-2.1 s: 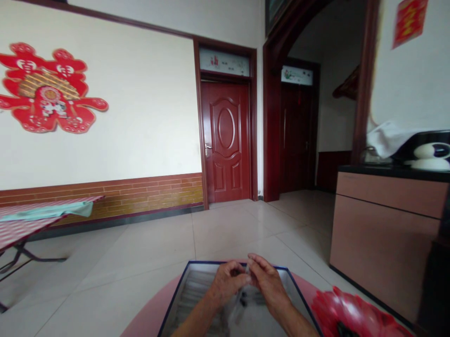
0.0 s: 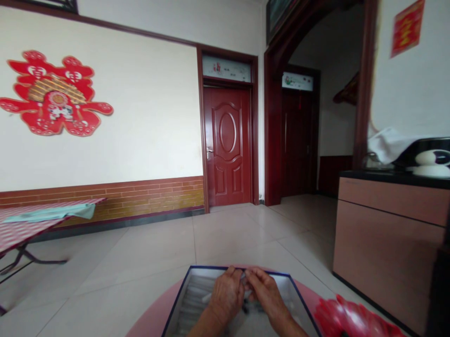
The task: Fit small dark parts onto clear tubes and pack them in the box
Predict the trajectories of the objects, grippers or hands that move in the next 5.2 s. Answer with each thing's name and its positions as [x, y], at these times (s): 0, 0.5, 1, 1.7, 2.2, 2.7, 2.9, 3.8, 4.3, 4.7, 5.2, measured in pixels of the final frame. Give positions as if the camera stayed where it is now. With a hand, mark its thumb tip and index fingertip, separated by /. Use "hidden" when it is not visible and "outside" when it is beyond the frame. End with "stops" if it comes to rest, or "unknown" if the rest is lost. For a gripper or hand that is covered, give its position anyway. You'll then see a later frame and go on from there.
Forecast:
clear plastic tube: [226, 288] [222, 286] [223, 286] [221, 288] [219, 285] [223, 282] [238, 269] [233, 262] [234, 273] [234, 276] [239, 283]
left hand: [239, 283]/[244, 278] [238, 287]/[243, 279] [238, 286]/[247, 270] [238, 286]/[243, 282] [239, 284]/[241, 284] [239, 277]/[243, 277] [242, 269]/[247, 266] [238, 259]/[238, 271] [227, 254]/[227, 262] [224, 262]/[229, 264] [233, 277]/[238, 283]
right hand: [246, 270]/[244, 276] [251, 266]/[248, 275] [261, 260]/[258, 266] [254, 264]/[251, 271] [254, 266]/[252, 263] [253, 272]/[254, 259] [247, 275]/[244, 265] [241, 283]/[237, 273] [250, 287]/[245, 289] [255, 294]/[245, 286] [256, 294]/[247, 286]

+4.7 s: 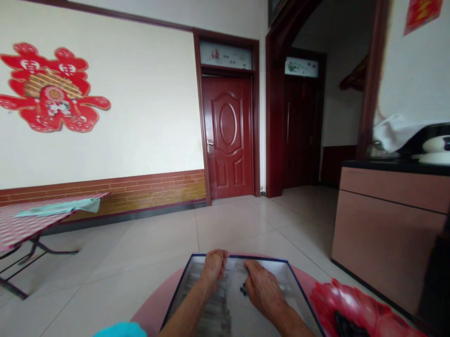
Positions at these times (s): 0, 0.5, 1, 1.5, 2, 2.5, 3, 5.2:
clear plastic tube: [233, 263] [239, 269] [225, 273] [230, 278] [205, 321] hidden hidden hidden
left hand: [224, 250]/[229, 252] [233, 264]/[238, 270] [215, 269]/[216, 272] [221, 283]/[222, 285] [188, 314]/[186, 326] [204, 316]/[202, 323] [236, 276]/[239, 272] [247, 259]/[247, 257]
right hand: [254, 279]/[244, 272] [255, 279]/[246, 272] [240, 280]/[233, 277] [242, 283]/[236, 283] [247, 285]/[243, 288] [249, 286]/[241, 282] [248, 272]/[240, 262] [251, 259]/[244, 258]

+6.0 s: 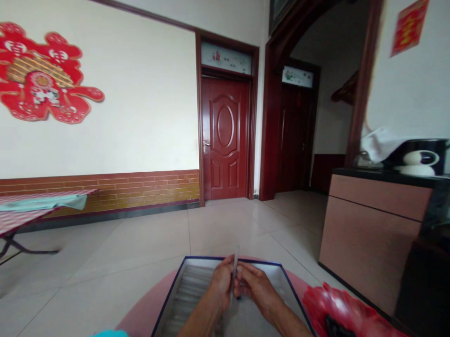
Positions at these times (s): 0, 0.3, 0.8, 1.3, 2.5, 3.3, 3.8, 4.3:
clear plastic tube: [234, 274] [236, 269] [237, 270] [240, 272] [253, 267] [248, 272] [232, 302] [231, 302]
left hand: [239, 267]/[240, 257] [238, 263]/[237, 255] [241, 259]/[242, 263] [243, 263]/[245, 269] [254, 272]/[256, 280] [237, 268]/[239, 283] [161, 306]/[175, 305] [162, 316]/[161, 327]
right hand: [239, 265]/[232, 271] [238, 271]/[232, 272] [269, 279]/[261, 280] [254, 263]/[254, 268] [263, 239]/[262, 244] [243, 257]/[241, 256] [229, 301]/[231, 312] [228, 301]/[228, 308]

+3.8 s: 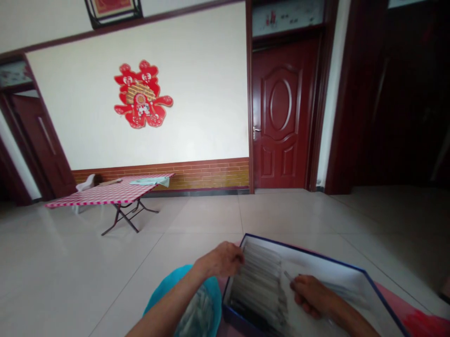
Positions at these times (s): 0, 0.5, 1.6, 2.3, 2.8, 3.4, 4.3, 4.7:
left hand: [236, 264]/[245, 267] [237, 270]/[237, 278] [253, 225]/[256, 225] [293, 251]/[294, 250] [296, 255]/[305, 252] [295, 247]/[295, 261] [303, 258]/[307, 242] [297, 251]/[303, 249]
right hand: [293, 284]/[296, 294] [293, 283]/[292, 290] [267, 258]/[262, 258] [317, 286]/[309, 286] [306, 257]/[298, 255] [305, 258]/[298, 265] [305, 245]/[301, 244] [310, 248]/[302, 244]

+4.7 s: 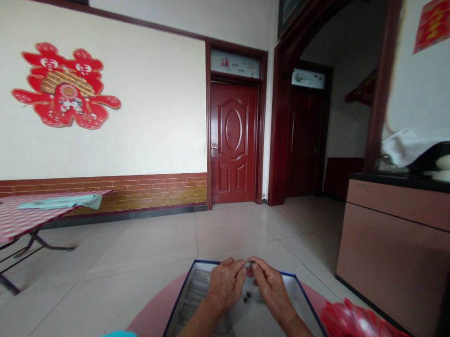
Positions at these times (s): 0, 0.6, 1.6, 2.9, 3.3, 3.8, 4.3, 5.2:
left hand: [243, 270]/[248, 266] [246, 273]/[250, 268] [242, 270]/[244, 270] [240, 271]/[242, 273] [242, 271]/[242, 275] [242, 277]/[244, 286] [248, 279]/[254, 278] [244, 273]/[246, 280]
right hand: [253, 264]/[247, 260] [255, 265]/[253, 277] [252, 267]/[248, 274] [251, 270]/[249, 273] [257, 270]/[253, 277] [280, 283]/[273, 285] [344, 321]/[338, 323] [274, 260]/[271, 263]

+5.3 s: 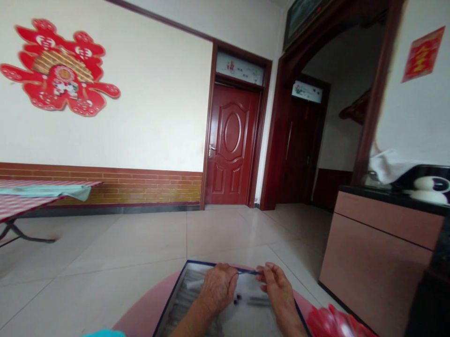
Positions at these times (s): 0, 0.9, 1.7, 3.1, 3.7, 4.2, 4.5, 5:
clear plastic tube: [232, 272] [198, 267] [199, 270] [257, 263] [255, 278] [258, 282] [259, 283] [262, 300]
thin dark-tipped insert: [251, 272] [222, 335] hidden hidden hidden hidden hidden hidden
left hand: [235, 275]/[237, 280] [219, 262]/[226, 252] [220, 268]/[227, 264] [248, 277]/[247, 271] [255, 270]/[256, 292] [250, 292]/[253, 289] [259, 285]/[262, 294] [255, 292]/[264, 309]
right hand: [266, 265]/[264, 264] [242, 331]/outside [222, 320]/[216, 329] [256, 261]/[246, 261] [257, 260]/[248, 267] [260, 263]/[259, 259] [263, 258]/[265, 260] [259, 266]/[261, 267]

